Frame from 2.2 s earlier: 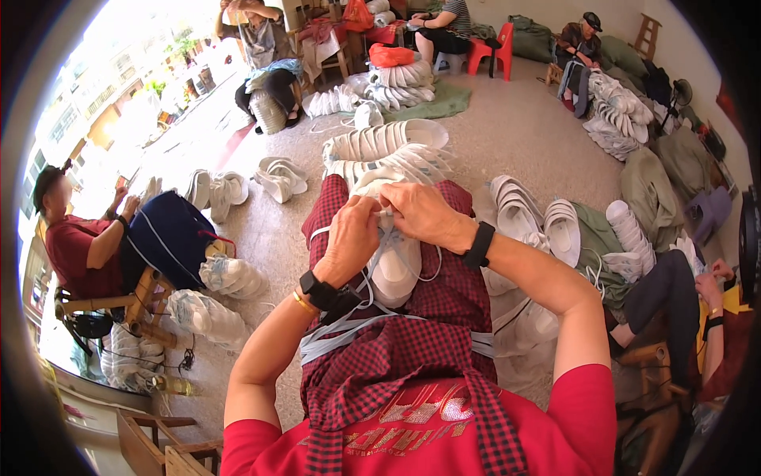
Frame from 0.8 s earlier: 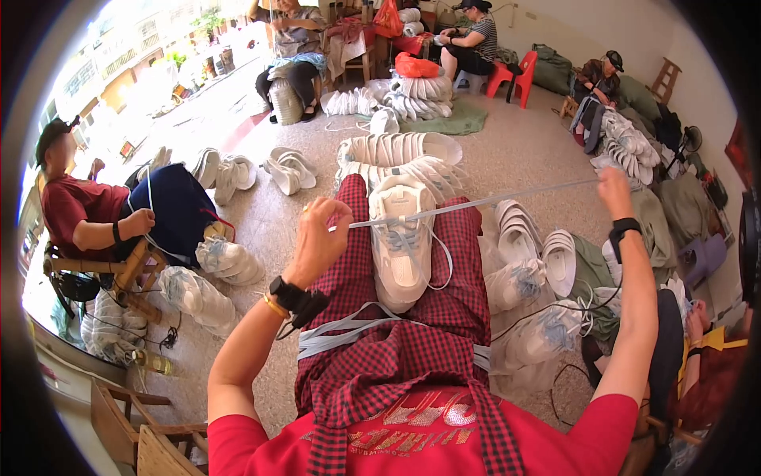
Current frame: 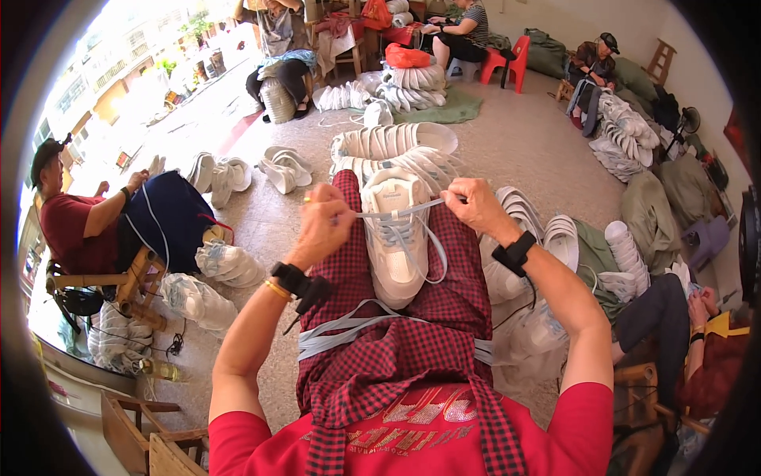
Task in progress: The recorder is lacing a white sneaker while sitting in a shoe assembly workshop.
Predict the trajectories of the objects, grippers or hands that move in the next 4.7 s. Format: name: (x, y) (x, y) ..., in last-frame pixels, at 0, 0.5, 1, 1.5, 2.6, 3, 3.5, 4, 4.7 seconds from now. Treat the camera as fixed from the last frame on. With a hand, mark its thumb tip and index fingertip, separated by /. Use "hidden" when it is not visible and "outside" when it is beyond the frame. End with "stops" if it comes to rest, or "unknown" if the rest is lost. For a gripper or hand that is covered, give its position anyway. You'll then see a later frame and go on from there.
light blue shoelace: (397, 223) (396, 223) (395, 225) (400, 225) (393, 222) (394, 224) (398, 222) (393, 223) (401, 249)
left hand: (343, 215)/(339, 216) (252, 224)/(249, 224) (380, 239)/(370, 223) (391, 242)/(374, 219) (330, 210)/(324, 216) (364, 227)/(363, 209) (356, 222)/(357, 215) (295, 225)/(302, 219) (88, 263)/(84, 248)
right hand: (444, 197)/(454, 204) (453, 198)/(462, 201) (415, 224)/(413, 216) (432, 228)/(430, 214) (411, 210)/(413, 193) (405, 207)/(411, 204) (490, 186)/(488, 182) (456, 214)/(454, 212) (684, 189)/(680, 179)

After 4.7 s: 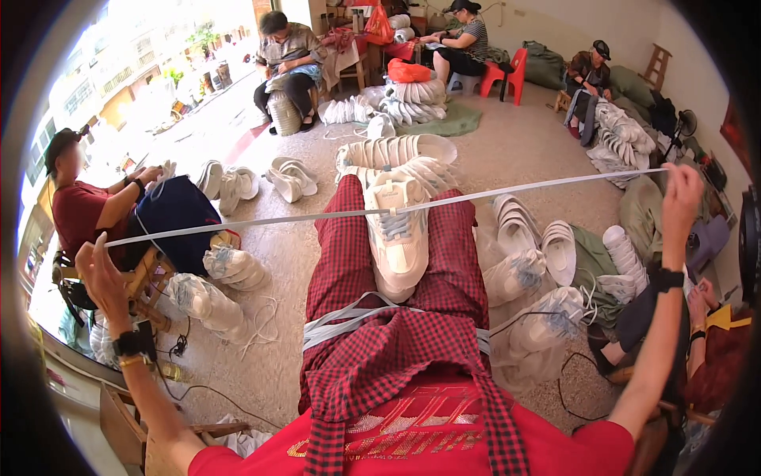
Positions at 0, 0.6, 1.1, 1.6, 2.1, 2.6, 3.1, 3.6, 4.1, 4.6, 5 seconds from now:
left hand: (101, 250)/(98, 235) (331, 198)/(338, 190) (366, 216)/(370, 211) (369, 215)/(371, 211) (365, 216)/(379, 202) (367, 222)/(367, 214) (373, 213)/(372, 217) (399, 170)/(399, 174) (392, 168)/(399, 179) (290, 175)/(297, 171) (280, 201)/(267, 191)
right hand: (668, 177)/(664, 168) (426, 206)/(427, 203) (418, 205)/(419, 201) (416, 210)/(413, 199) (415, 205)/(408, 199) (423, 208)/(419, 208) (398, 190)/(409, 196) (414, 154)/(406, 167) (407, 158)/(401, 163) (484, 165)/(478, 170) (492, 200)/(492, 202)

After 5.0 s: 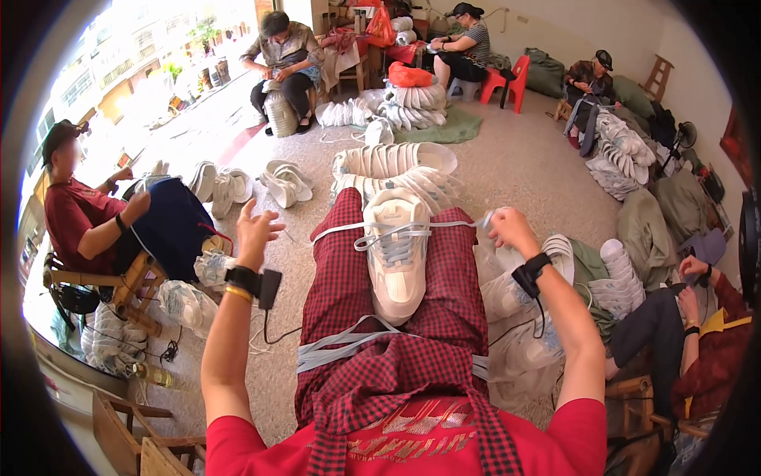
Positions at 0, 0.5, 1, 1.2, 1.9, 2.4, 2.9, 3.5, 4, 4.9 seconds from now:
left hand: (270, 213)/(257, 201) (359, 226)/(357, 218) (314, 225)/(309, 223) (321, 235)/(316, 223) (194, 226)/(199, 219) (173, 237)/(176, 217) (358, 228)/(364, 218) (360, 229)/(360, 223) (364, 233)/(375, 218) (372, 228)/(368, 227)
right hand: (492, 215)/(491, 217) (428, 234)/(426, 222) (480, 214)/(473, 212) (454, 216)/(444, 200) (575, 184)/(571, 180) (608, 212)/(606, 196) (418, 219)/(423, 219) (416, 220)/(419, 217) (421, 224)/(412, 207) (396, 182)/(399, 192)

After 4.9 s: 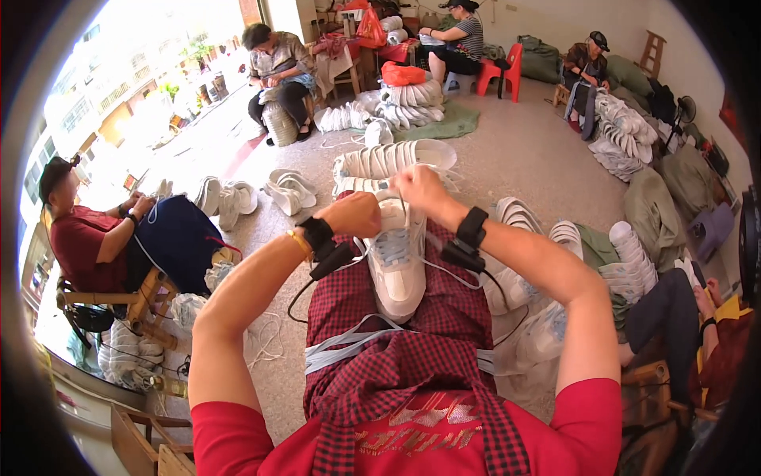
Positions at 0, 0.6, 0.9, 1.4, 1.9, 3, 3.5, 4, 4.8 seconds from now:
left hand: (373, 227)/(370, 227) (377, 147)/(382, 163) (323, 161)/(334, 165) (277, 230)/(287, 232) (358, 232)/(358, 217) (245, 235)/(247, 229) (333, 208)/(338, 202) (345, 230)/(348, 226) (363, 225)/(363, 221)
right hand: (392, 181)/(396, 191) (401, 158)/(400, 158) (413, 179)/(405, 191) (490, 192)/(484, 210) (433, 208)/(430, 202) (534, 165)/(527, 160) (426, 203)/(425, 200) (413, 208)/(418, 206) (413, 213)/(404, 200)

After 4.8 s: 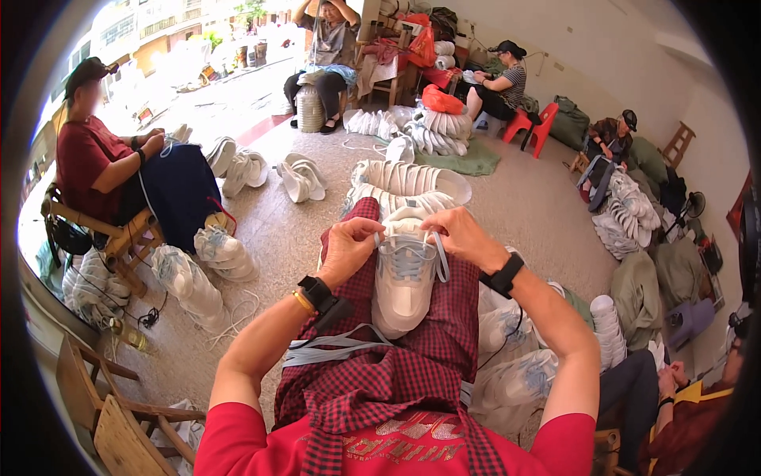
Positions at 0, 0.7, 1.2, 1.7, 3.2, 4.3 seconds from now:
white sneaker upper with blue stripes: (404, 273) (407, 274) (404, 274) (406, 274) (466, 236) (495, 261)
light blue shoelace: (407, 257) (409, 259) (408, 261) (405, 262) (483, 207) (505, 234)
left hand: (380, 235)/(381, 231) (382, 234)/(396, 224) (384, 221)/(390, 227) (385, 233)/(382, 227) (397, 235)/(401, 222) (406, 215)/(407, 211)
right hand: (431, 238)/(426, 223) (432, 234)/(434, 234) (419, 234)/(435, 232) (420, 199)/(422, 199) (489, 188)/(470, 191) (515, 229)/(501, 228)

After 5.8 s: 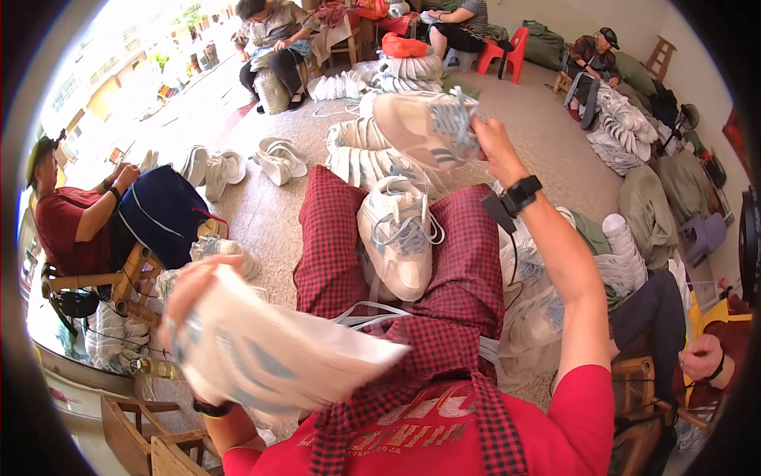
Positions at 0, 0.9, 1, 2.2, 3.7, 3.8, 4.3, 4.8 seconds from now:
white sneaker upper with blue stripes: (426, 129) (404, 221) (403, 219) (395, 287) stops
light blue shoelace: (453, 123) (424, 192) (422, 190) hidden hidden hidden hidden hidden
unlaced white sneaker upper: (274, 349) (504, 353) (504, 353) (429, 231) (400, 218) stops
light blue shoelace: hidden hidden hidden hidden hidden (378, 300) (398, 277) (388, 154)
left hand: (246, 320)/(213, 261) (474, 355)/(521, 310) (474, 355)/(521, 311) (385, 199)/(392, 174) (364, 247)/(361, 240) (363, 293)/(358, 289) (382, 274)/(377, 277) (236, 177)/(250, 207)
right hand: (474, 113)/(468, 130) (424, 180)/(423, 176) (422, 179)/(422, 175) (430, 178)/(416, 172) (440, 289)/(438, 285) (433, 303)/(430, 298) (406, 290)/(394, 282) (575, 150)/(577, 177)

